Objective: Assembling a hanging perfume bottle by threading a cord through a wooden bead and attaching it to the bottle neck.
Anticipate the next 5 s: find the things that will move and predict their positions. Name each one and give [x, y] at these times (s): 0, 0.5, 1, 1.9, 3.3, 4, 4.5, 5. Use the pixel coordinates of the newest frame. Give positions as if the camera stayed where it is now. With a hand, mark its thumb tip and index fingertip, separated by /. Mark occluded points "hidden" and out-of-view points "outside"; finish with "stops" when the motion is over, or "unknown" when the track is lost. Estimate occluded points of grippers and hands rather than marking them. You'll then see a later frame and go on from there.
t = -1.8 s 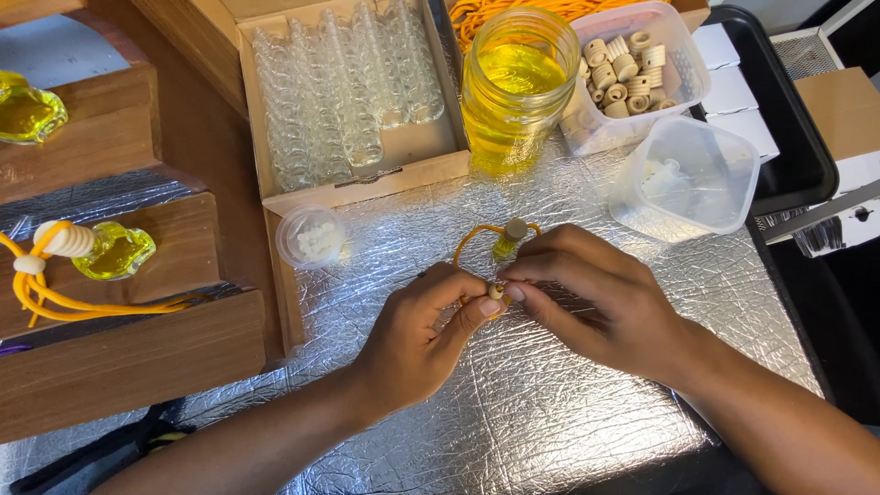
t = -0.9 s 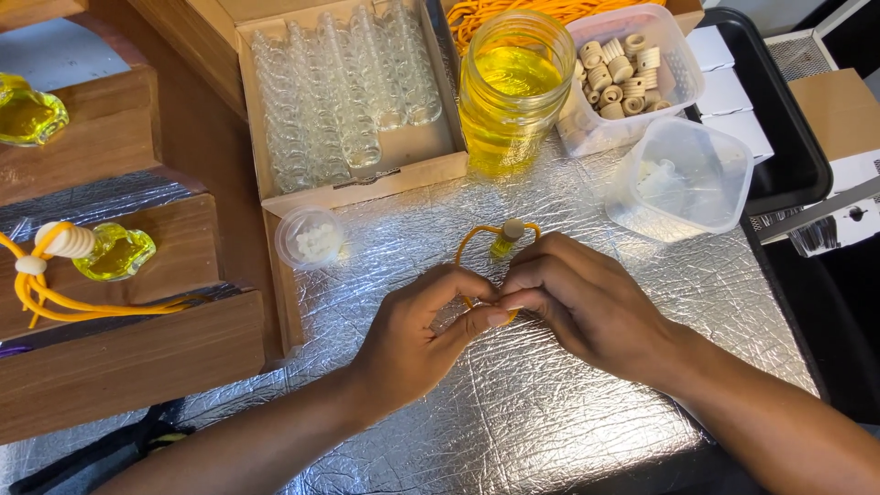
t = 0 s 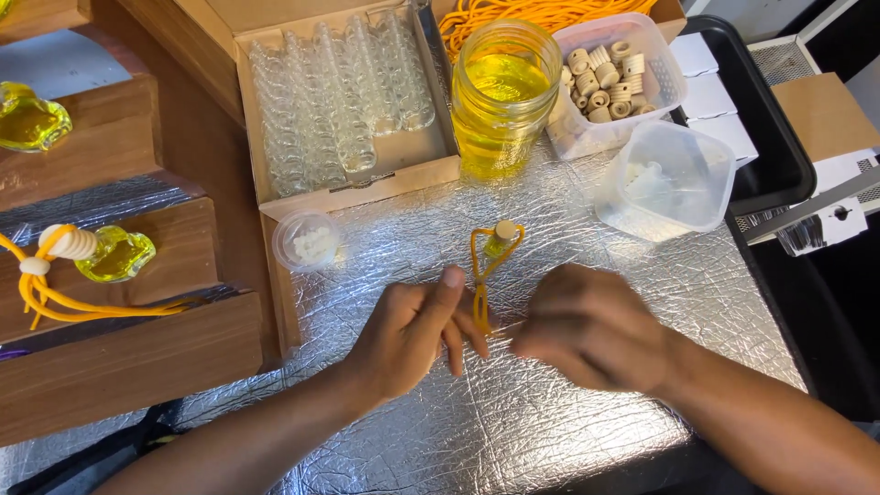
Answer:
small yellow perfume bottle with wooden cap: [499, 241] [499, 241] [499, 240] [488, 224] [487, 226] [491, 226] [489, 226] [483, 231]
orange cord: [480, 292] [476, 303] [472, 296] [485, 303] [499, 302] [499, 303] [504, 302] [495, 312]
left hand: [452, 276]/[483, 339] [484, 288]/[493, 304] [477, 292]/[487, 294] [486, 299]/[492, 301] [500, 335]/[499, 345] [486, 373]/[452, 401] [498, 325]/[497, 318] [498, 277]/[499, 289]
right hand: [526, 347]/[515, 346] [462, 408]/[474, 396] [519, 270]/[526, 220] [521, 243]/[523, 200] [502, 244]/[497, 257] [503, 243]/[500, 258] [505, 240]/[499, 256] [498, 245]/[493, 259]

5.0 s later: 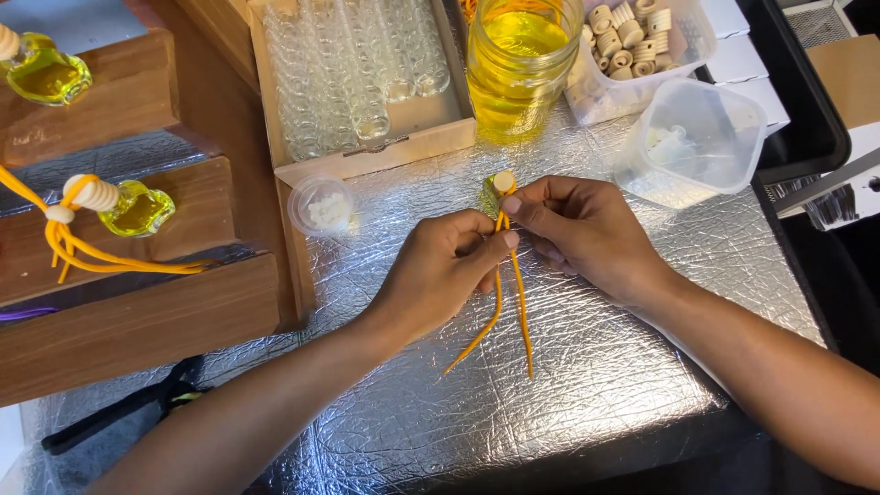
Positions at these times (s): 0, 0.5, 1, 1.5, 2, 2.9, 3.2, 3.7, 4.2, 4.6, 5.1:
orange cord: [507, 275] [496, 281] [482, 276] [490, 280] [502, 267] [504, 271] [509, 267] [503, 269] [494, 276] [491, 272] [498, 270]
left hand: [511, 239]/[511, 253] [500, 267]/[499, 282] [489, 273]/[483, 290] [495, 274]/[496, 292] [489, 277]/[504, 300] [489, 293]/[510, 306] [499, 280]/[514, 297] [503, 260]/[511, 269] [499, 278]/[501, 289] [493, 296]/[494, 308] [512, 265]/[494, 240]
right hand: [511, 207]/[506, 223] [510, 210]/[505, 220] [510, 207]/[504, 218] [509, 203]/[506, 219] [514, 198]/[513, 211] [514, 199]/[513, 212] [516, 195]/[515, 211] [514, 196]/[510, 210] [512, 202]/[509, 210] [512, 198]/[509, 209] [518, 188]/[518, 202]

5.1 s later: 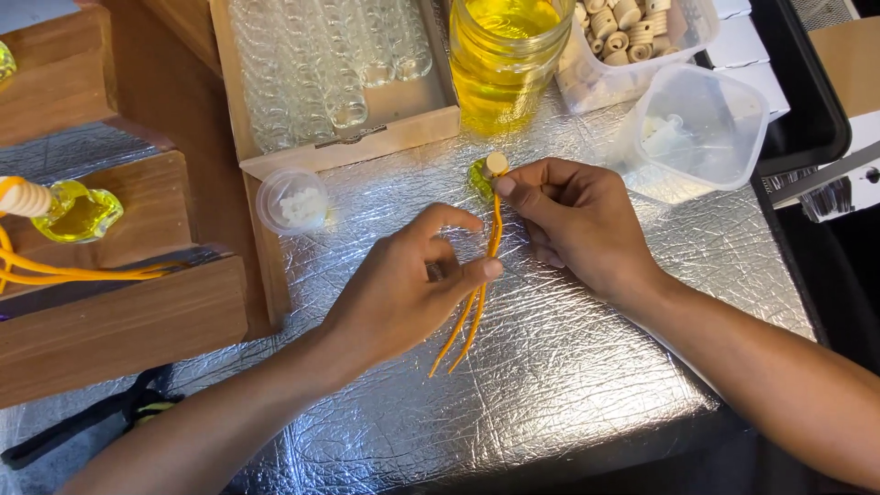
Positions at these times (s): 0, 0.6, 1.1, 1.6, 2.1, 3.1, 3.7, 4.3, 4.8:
small yellow perfume bottle with wooden cap: [488, 172] [488, 174] [488, 179] [486, 179] [487, 180] [467, 221] [472, 213] stops
orange cord: [484, 272] [473, 272] [473, 278] [471, 282] [467, 287] [465, 300] [465, 297] [457, 305] [463, 313]
left hand: [498, 268]/[480, 239] [482, 235]/[497, 250] [495, 238]/[488, 238] [501, 240]/[499, 250] [497, 257]/[484, 271] [469, 236]/[474, 214] [463, 233]/[462, 238] [484, 262]/[479, 268] [489, 267]/[487, 274]
right hand: [505, 185]/[505, 199] [501, 188]/[504, 200] [501, 192]/[502, 203] [500, 192]/[503, 201] [497, 199]/[498, 209] [490, 245]/[483, 248] [488, 234]/[484, 238] [481, 229]/[480, 237] [483, 234]/[477, 234]

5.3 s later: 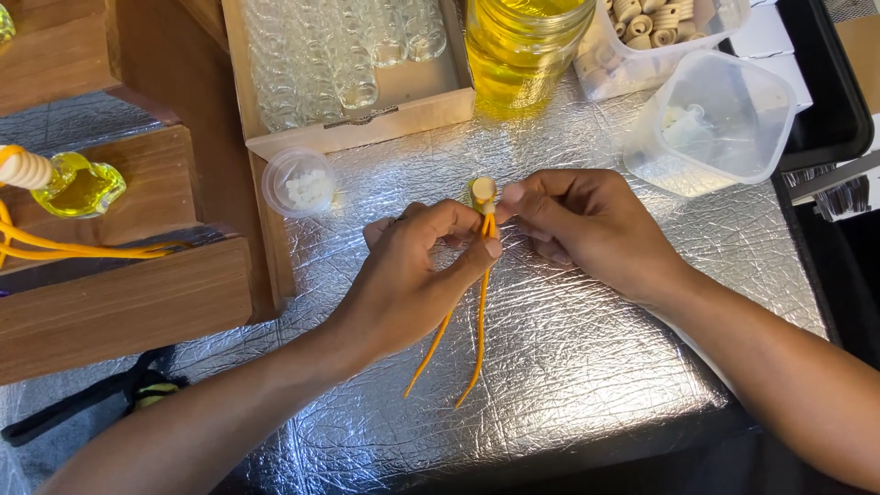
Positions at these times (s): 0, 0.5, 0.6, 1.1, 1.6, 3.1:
small yellow perfume bottle with wooden cap: [483, 193] [477, 178] [490, 193] [498, 216] [505, 213] [496, 159]
orange cord: [481, 289] [437, 294] [427, 277] [443, 226] [440, 229] [396, 166]
small round wooden bead: [488, 209] [473, 191] [478, 197] [484, 211] [489, 208] [481, 155]
left hand: [499, 243]/[497, 245] [477, 208]/[470, 224] [475, 209]/[466, 231] [476, 229]/[464, 216] [475, 220]/[479, 214] [461, 211]/[473, 194]
right hand: [510, 195]/[495, 221] [484, 234]/[490, 131] [482, 227]/[478, 146] [516, 238]/[498, 209] [516, 240]/[505, 213] [503, 183]/[502, 147]

